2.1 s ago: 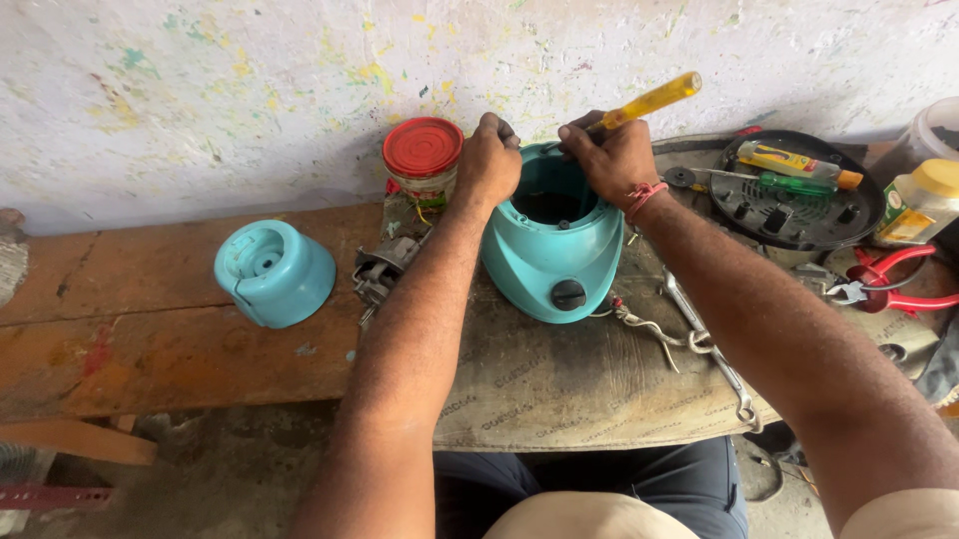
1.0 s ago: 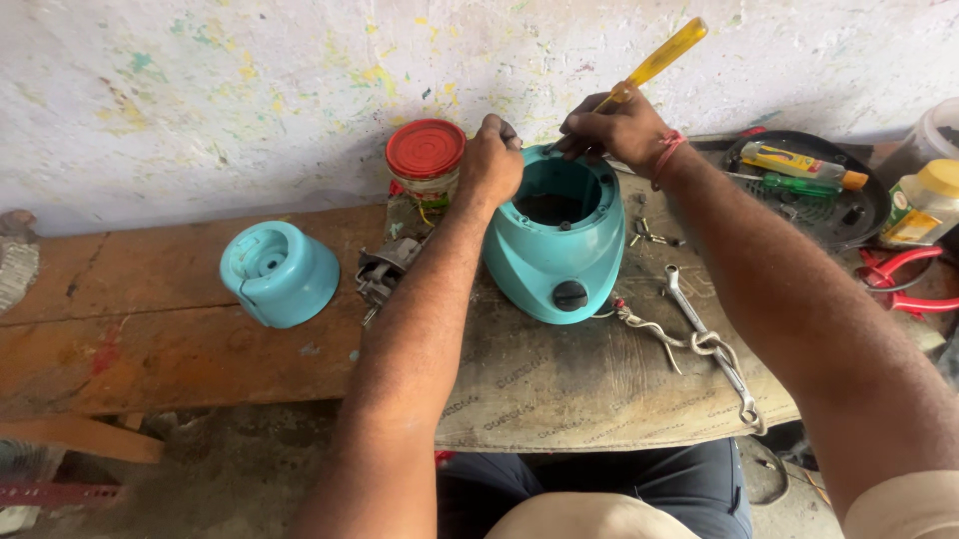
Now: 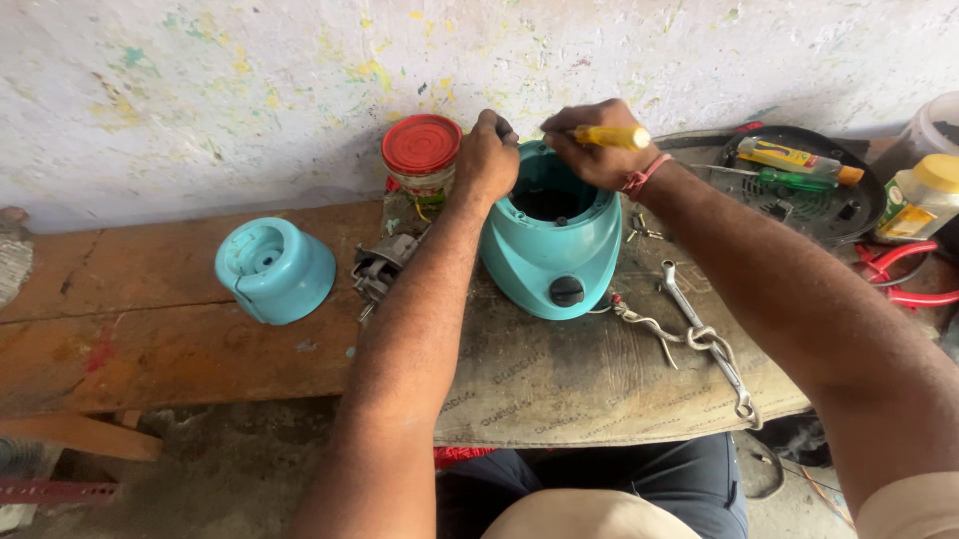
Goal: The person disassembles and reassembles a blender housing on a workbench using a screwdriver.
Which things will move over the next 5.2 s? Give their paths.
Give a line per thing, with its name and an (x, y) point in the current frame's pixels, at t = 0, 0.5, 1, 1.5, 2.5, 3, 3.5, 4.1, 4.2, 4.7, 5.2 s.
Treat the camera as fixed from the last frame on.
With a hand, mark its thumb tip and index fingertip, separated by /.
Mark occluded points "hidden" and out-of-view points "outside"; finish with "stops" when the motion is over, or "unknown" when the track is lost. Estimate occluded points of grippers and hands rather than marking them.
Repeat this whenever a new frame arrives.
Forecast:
yellow-handled screwdriver: (590, 135) (554, 185) (492, 105) (498, 98) (503, 62) (502, 62) (598, 56) (564, 144) (586, 153) (613, 92) (619, 100)
right hand: (552, 138)/(548, 129) (549, 176)/(535, 159) (527, 130)/(529, 129) (517, 134)/(537, 133) (510, 112)/(530, 110) (507, 116)/(529, 114) (547, 96)/(553, 124) (559, 154)/(540, 157) (558, 154)/(537, 155) (562, 124)/(551, 126) (558, 130)/(564, 131)

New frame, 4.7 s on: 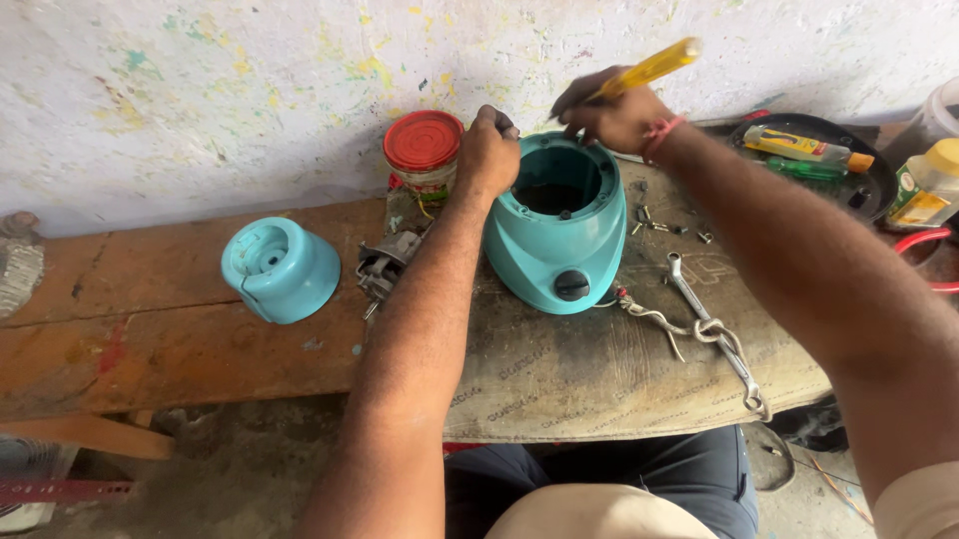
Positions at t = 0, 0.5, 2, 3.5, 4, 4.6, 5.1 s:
yellow-handled screwdriver: (617, 85) (624, 93) (609, 53) (617, 125) (507, 112) (619, 123) (599, 124)
left hand: (513, 129)/(505, 128) (513, 130)/(505, 129) (513, 131)/(507, 129) (515, 129)/(507, 128) (514, 134)/(506, 126) (520, 122)/(514, 116) (542, 136)/(544, 126)
right hand: (566, 119)/(555, 120) (562, 124)/(568, 126) (556, 104)/(557, 114) (563, 147)/(555, 138) (527, 144)/(545, 138) (598, 107)/(591, 109) (603, 127)/(598, 119)

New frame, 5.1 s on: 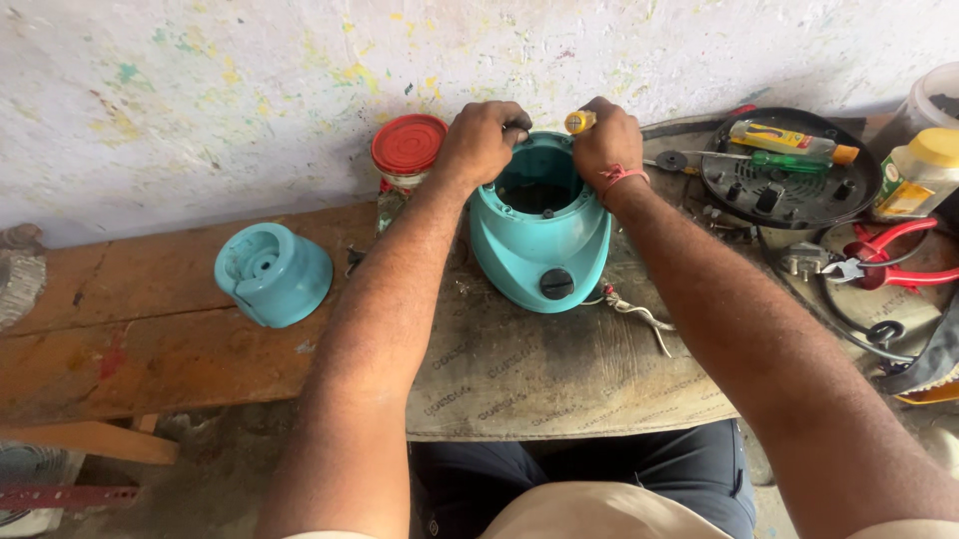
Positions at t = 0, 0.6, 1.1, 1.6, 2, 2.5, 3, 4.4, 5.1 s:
yellow-handled screwdriver: (583, 121) (583, 124) (579, 126) (581, 128) (572, 128) (567, 131) (566, 132) (554, 126) (561, 132)
left hand: (525, 135)/(527, 125) (529, 142)/(537, 136) (524, 135)/(534, 126) (528, 141)/(535, 136) (490, 137)/(491, 117) (491, 191)/(481, 185) (488, 186)/(481, 179) (489, 236)/(487, 225) (490, 237)/(487, 228)
right hand: (587, 125)/(582, 116) (588, 128)/(582, 117) (585, 129)/(580, 118) (586, 130)/(582, 119) (586, 127)/(578, 118) (587, 129)/(579, 120) (587, 129)/(580, 123) (504, 163)/(509, 166) (503, 168)/(503, 173)

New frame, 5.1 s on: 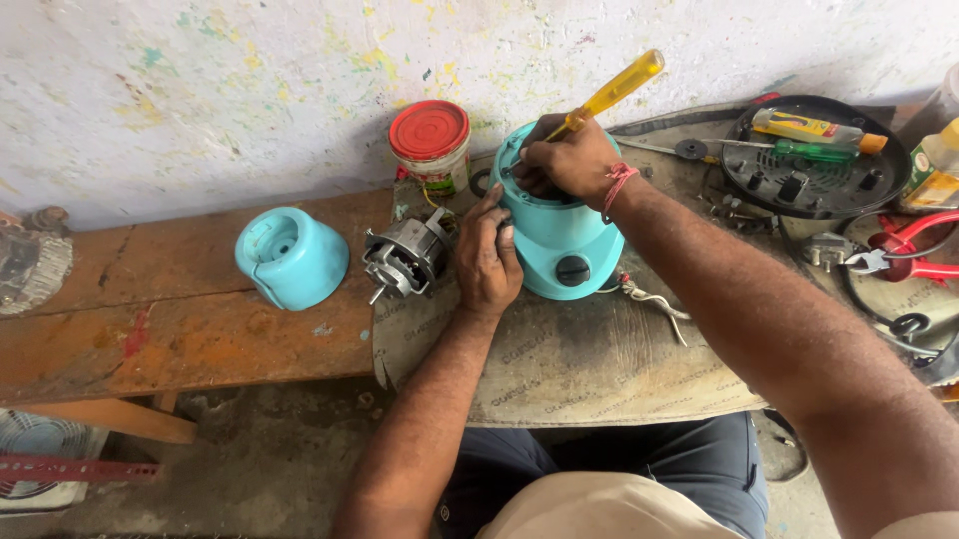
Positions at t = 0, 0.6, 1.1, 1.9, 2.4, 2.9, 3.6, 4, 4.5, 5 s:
yellow-handled screwdriver: (584, 112) (497, 112) (471, 125) (494, 124) (483, 81) (563, 75) (565, 74) (556, 65) (584, 237) (814, 155)
left hand: (509, 222)/(506, 212) (514, 222)/(513, 211) (513, 222)/(512, 213) (512, 221)/(511, 213) (512, 221)/(510, 213) (512, 219)/(511, 212) (510, 220)/(511, 213) (508, 219)/(508, 213) (508, 206)/(508, 191) (630, 275)/(628, 263)
right hand: (523, 151)/(523, 155) (496, 150)/(518, 153) (487, 155)/(494, 154) (494, 157)/(490, 158) (488, 143)/(509, 140) (509, 121)/(515, 137) (519, 126)/(518, 133) (512, 113)/(512, 128) (585, 272)/(577, 249) (787, 199)/(807, 190)

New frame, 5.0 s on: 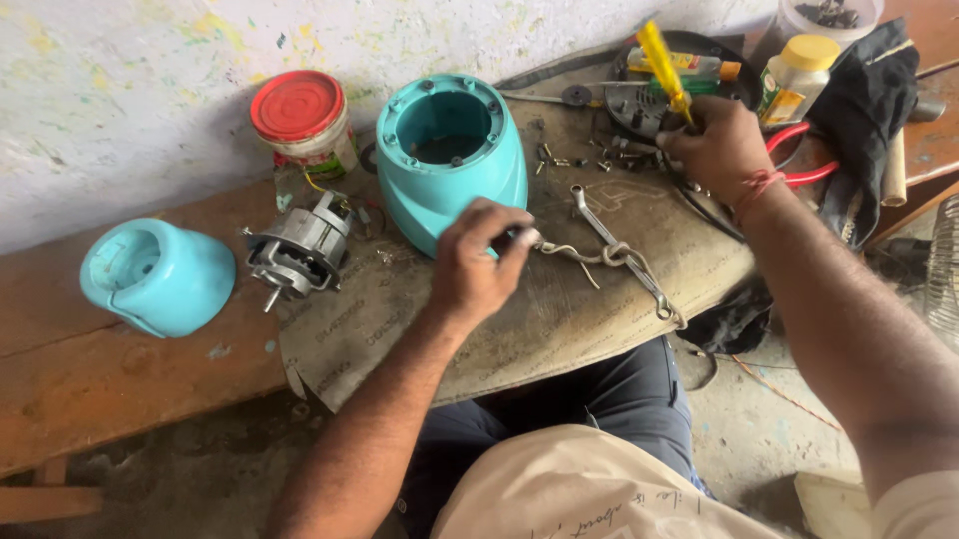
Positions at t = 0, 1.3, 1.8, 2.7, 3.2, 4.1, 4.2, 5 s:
yellow-handled screwdriver: (677, 96) (687, 121) (633, 113) (664, 105) (613, 119) (608, 148) (603, 133) (544, 130)
small black rubber bushing: (509, 237) (609, 158) (598, 156) (577, 151) (544, 161) (514, 162) (512, 154) (492, 148)
left hand: (530, 233)/(526, 220) (616, 173)/(609, 143) (600, 182)/(600, 178) (584, 161)/(577, 125) (552, 170)/(540, 144) (521, 170)/(512, 151) (519, 162)/(513, 148) (501, 161)/(489, 151)
right hand: (661, 140)/(677, 129) (631, 158)/(632, 147) (632, 134)/(635, 133) (613, 133)/(607, 135) (571, 152)/(564, 157) (542, 167)/(552, 153) (543, 152)/(549, 147) (519, 148)/(523, 144)

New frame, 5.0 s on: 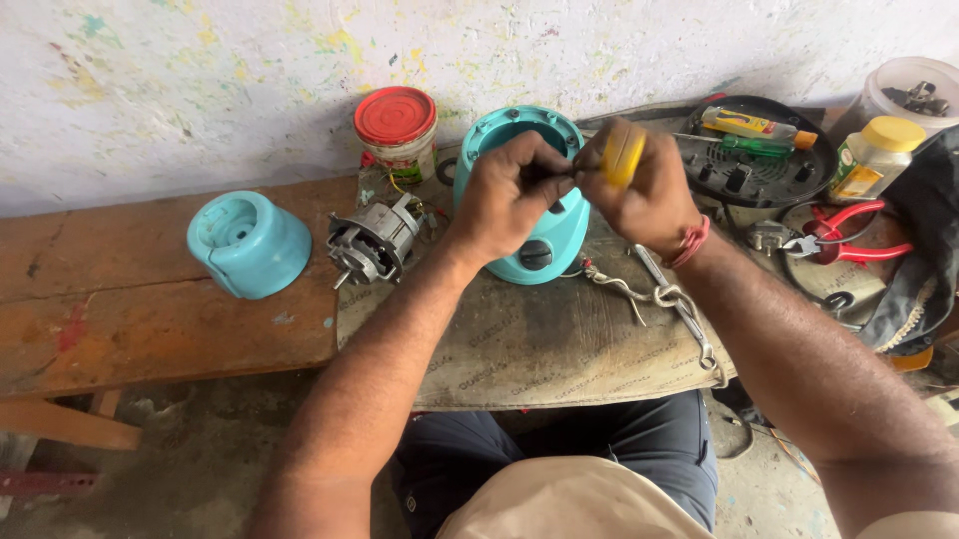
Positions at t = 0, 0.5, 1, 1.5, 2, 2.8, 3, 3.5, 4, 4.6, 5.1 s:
yellow-handled screwdriver: (617, 162) (576, 239) (549, 212) (590, 118) (681, 177) (674, 212) (674, 212) (674, 212) (674, 212) (674, 212) hidden
small black rubber bushing: (563, 172) (557, 175) (551, 178) (544, 181) (513, 164) (461, 134) (467, 139) (473, 143) hidden hidden (475, 152)
left hand: (570, 185)/(561, 174) (554, 183)/(547, 178) (549, 179)/(543, 170) (553, 184)/(544, 176) (521, 176)/(520, 149) (467, 145)/(463, 137) (470, 146)/(469, 139) (472, 150)/(471, 146) (457, 158)/(472, 156) (438, 183)/(475, 151) (445, 198)/(468, 135)
right hand: (588, 176)/(593, 172) (576, 190)/(577, 189) (565, 189)/(561, 181) (586, 150)/(582, 158) (687, 199)/(688, 166) (614, 175)/(613, 158) (553, 146)/(549, 128) (549, 156)/(540, 147) (550, 158)/(542, 148) (551, 156)/(542, 146) (611, 125)/(605, 92)

